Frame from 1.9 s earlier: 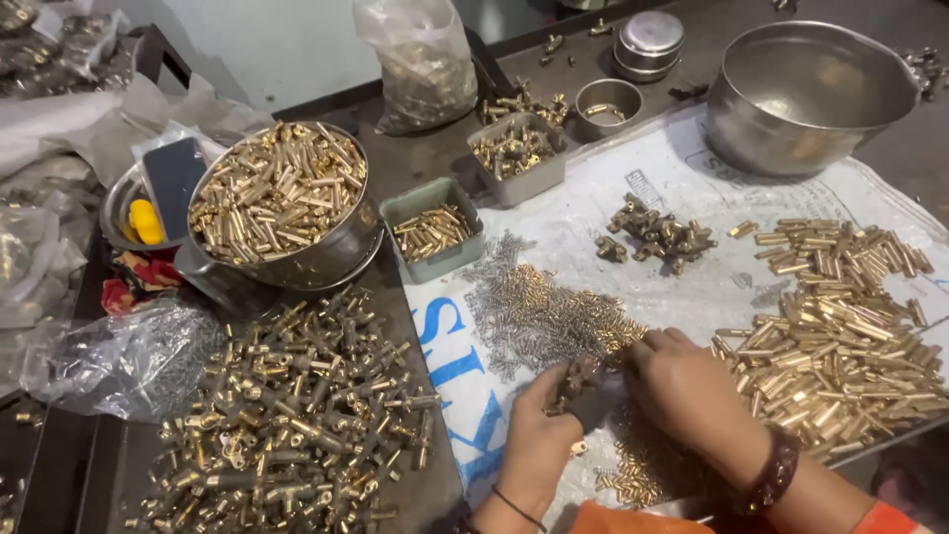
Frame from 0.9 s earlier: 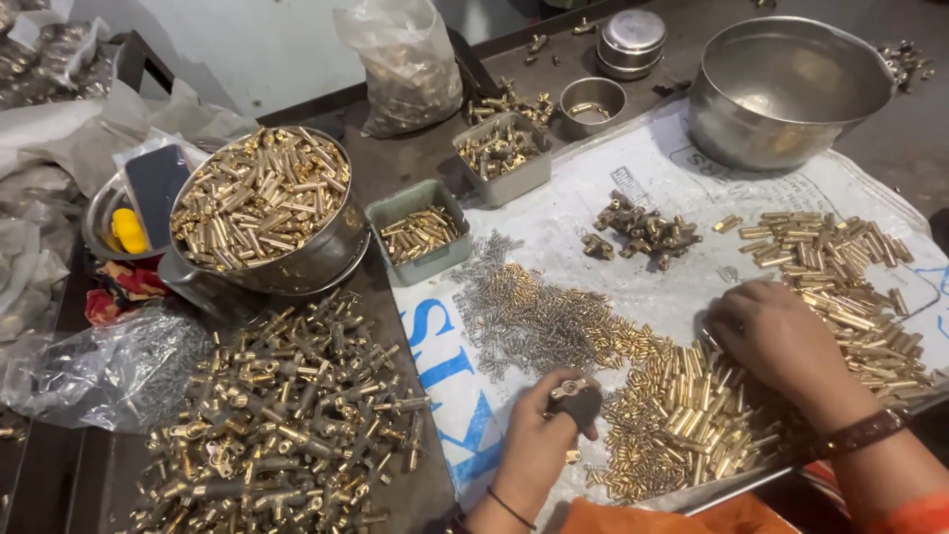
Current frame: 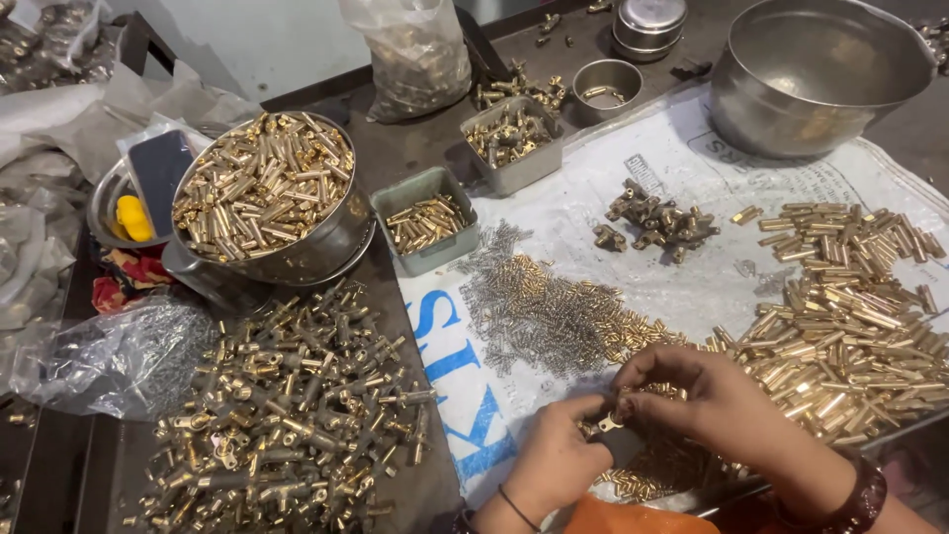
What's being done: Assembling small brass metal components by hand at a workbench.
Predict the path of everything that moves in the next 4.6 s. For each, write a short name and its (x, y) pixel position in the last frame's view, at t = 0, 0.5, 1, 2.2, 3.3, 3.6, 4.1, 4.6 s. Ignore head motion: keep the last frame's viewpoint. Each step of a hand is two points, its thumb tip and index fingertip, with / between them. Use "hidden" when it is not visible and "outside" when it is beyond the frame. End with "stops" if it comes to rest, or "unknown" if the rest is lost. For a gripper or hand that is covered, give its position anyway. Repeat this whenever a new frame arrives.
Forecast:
dark brass valve fitting: (605, 423) (608, 431) (579, 416) (580, 424) (587, 445) (591, 451) (567, 434) hidden
left hand: (611, 444)/(621, 420) (639, 461)/(645, 437) (573, 379)/(601, 398) (568, 371)/(595, 400) (591, 396)/(608, 428) (597, 407)/(617, 430) (561, 421)/(573, 423) (301, 382)/(254, 334)
right hand: (635, 406)/(622, 388) (639, 426)/(622, 406) (643, 377)/(626, 351) (613, 409)/(610, 390) (627, 444)/(625, 428) (635, 448)/(632, 433) (631, 461)/(632, 443) (651, 464)/(646, 447)

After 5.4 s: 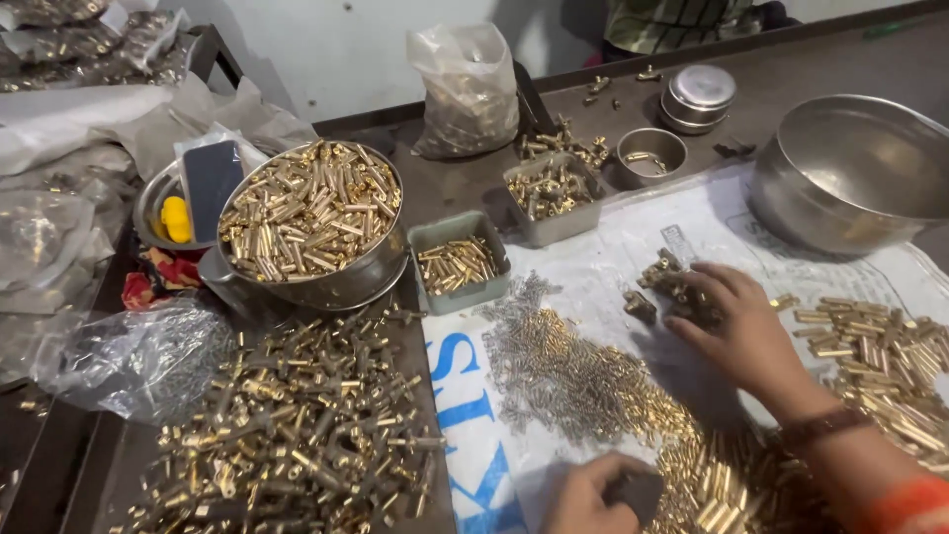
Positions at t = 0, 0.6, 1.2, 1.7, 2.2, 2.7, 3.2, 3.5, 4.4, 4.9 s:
bunch of dark brass fittings: (687, 294) (675, 354) (658, 352) (677, 347) stops
dark brass valve fitting: (639, 307) (639, 307) (639, 307) (590, 305) (554, 397) (583, 422) (600, 434) (581, 419) (603, 429) (600, 440)
left hand: (632, 498)/(645, 475) (613, 500)/(633, 472) (583, 441)/(591, 423) (578, 433)/(582, 403) (568, 417)/(562, 382) (582, 441)/(581, 403) (604, 456)/(615, 430) (590, 438)/(608, 413) (605, 459)/(611, 425) (595, 425)/(607, 449)
right hand: (672, 326)/(682, 278) (678, 334)/(671, 313) (663, 366)/(671, 331) (602, 312)/(602, 297) (614, 423)/(605, 399) (623, 406)/(632, 392) (613, 432)/(612, 422) (750, 340)/(750, 330) (632, 410)/(620, 397) (631, 420)/(625, 378)

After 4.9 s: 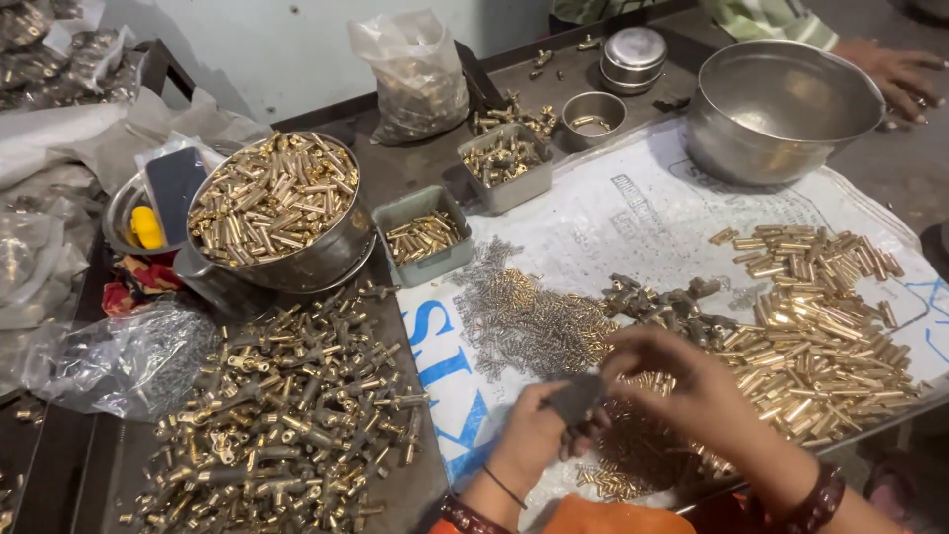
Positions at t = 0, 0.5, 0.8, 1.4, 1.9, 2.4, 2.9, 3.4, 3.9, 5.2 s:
dark brass valve fitting: (589, 414) (563, 405) (563, 403) (560, 402) (569, 409) (572, 414) hidden hidden hidden hidden
dark brass valve fitting: hidden hidden hidden hidden hidden hidden (688, 339) (558, 363) (574, 390) (592, 404)
left hand: (582, 395)/(596, 417) (552, 368)/(579, 403) (559, 364)/(581, 403) (542, 366)/(567, 394) (553, 382)/(578, 396) (558, 393)/(583, 396) (560, 391)/(571, 409) (555, 401)/(567, 365) (578, 414)/(584, 378) (593, 432)/(604, 401)
right hand: (618, 387)/(610, 345) (624, 376)/(608, 358) (610, 379)/(604, 362) (591, 393)/(589, 373) (592, 405)/(593, 386) (591, 409)/(592, 389) (681, 355)/(697, 328) (630, 373)/(625, 339) (637, 379)/(625, 349) (643, 389)/(625, 358)

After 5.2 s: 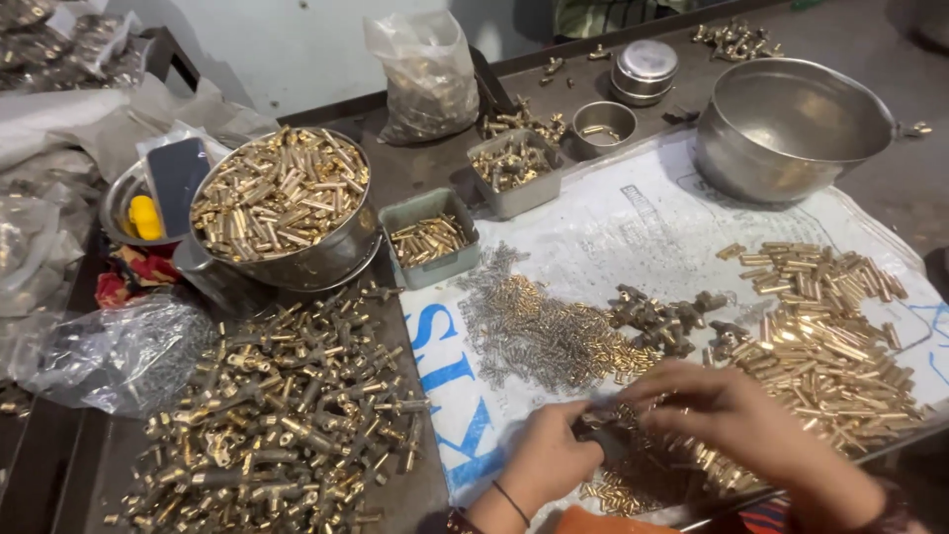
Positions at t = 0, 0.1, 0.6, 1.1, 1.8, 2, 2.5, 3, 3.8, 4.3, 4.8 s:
dark brass valve fitting: (601, 418) (605, 424) (604, 429) (576, 425) (567, 429) (570, 431) (572, 433) (571, 431) (571, 426) (569, 426) (581, 435)
left hand: (600, 446)/(611, 415) (601, 453)/(611, 420) (613, 463)/(622, 437) (576, 389)/(594, 419) (561, 390)/(580, 412) (564, 396)/(584, 415) (566, 404)/(586, 424) (564, 396)/(584, 423) (561, 386)/(585, 422) (554, 396)/(565, 411) (574, 400)/(580, 422)
right hand: (654, 405)/(635, 373) (629, 427)/(607, 405) (626, 415)/(623, 410) (632, 397)/(623, 374) (594, 427)/(589, 407) (596, 428)/(592, 408) (599, 427)/(595, 416) (596, 424)/(587, 416) (625, 404)/(609, 393) (593, 425)/(590, 405) (603, 433)/(590, 409)

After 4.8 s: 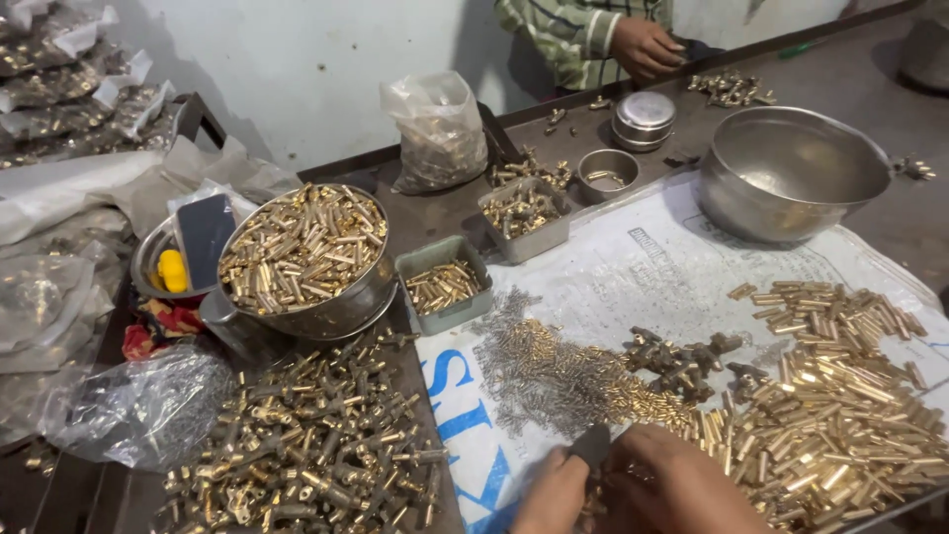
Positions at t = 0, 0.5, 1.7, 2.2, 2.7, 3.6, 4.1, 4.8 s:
dark brass valve fitting: (746, 380) (739, 378) (606, 475) (594, 450) (598, 463) (606, 498) (585, 484) (585, 479)
left hand: (588, 444)/(596, 467) (598, 457)/(610, 480) (623, 484)/(627, 461) (608, 470)/(618, 454) (623, 486)/(630, 459) (628, 490)/(637, 480) (584, 446)/(602, 476) (579, 440)/(606, 470)
right hand: (621, 481)/(606, 455) (743, 387)/(748, 379) (622, 476)/(623, 467) (725, 406)/(735, 397) (639, 445)/(629, 434) (635, 484)/(618, 454) (656, 441)/(650, 419) (636, 464)/(627, 445)

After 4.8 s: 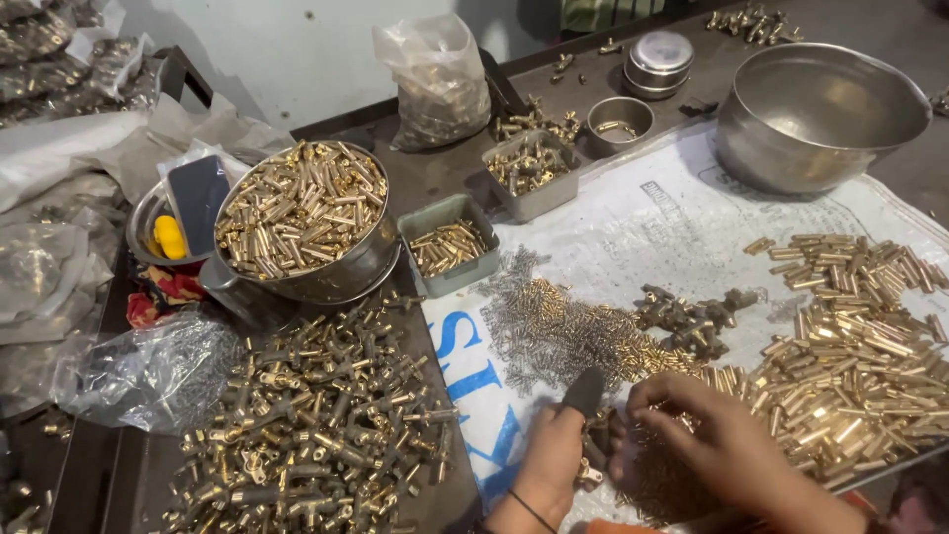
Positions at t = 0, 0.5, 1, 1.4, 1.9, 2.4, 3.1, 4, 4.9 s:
dark brass valve fitting: hidden hidden hidden hidden hidden (719, 354) (622, 413) (621, 405) (615, 413)
left hand: (590, 399)/(616, 428) (600, 414)/(619, 429) (569, 388)/(590, 391) (586, 398)/(604, 396) (599, 402)/(614, 407) (584, 392)/(616, 414) (630, 439)/(620, 400) (620, 434)/(622, 398) (635, 431)/(629, 409)
right hand: (648, 421)/(638, 403) (634, 448)/(626, 421) (673, 410)/(647, 387) (658, 400)/(650, 383) (610, 287)/(608, 262) (747, 360)/(741, 353) (668, 388)/(658, 367) (646, 411)/(641, 397) (705, 384)/(681, 352)

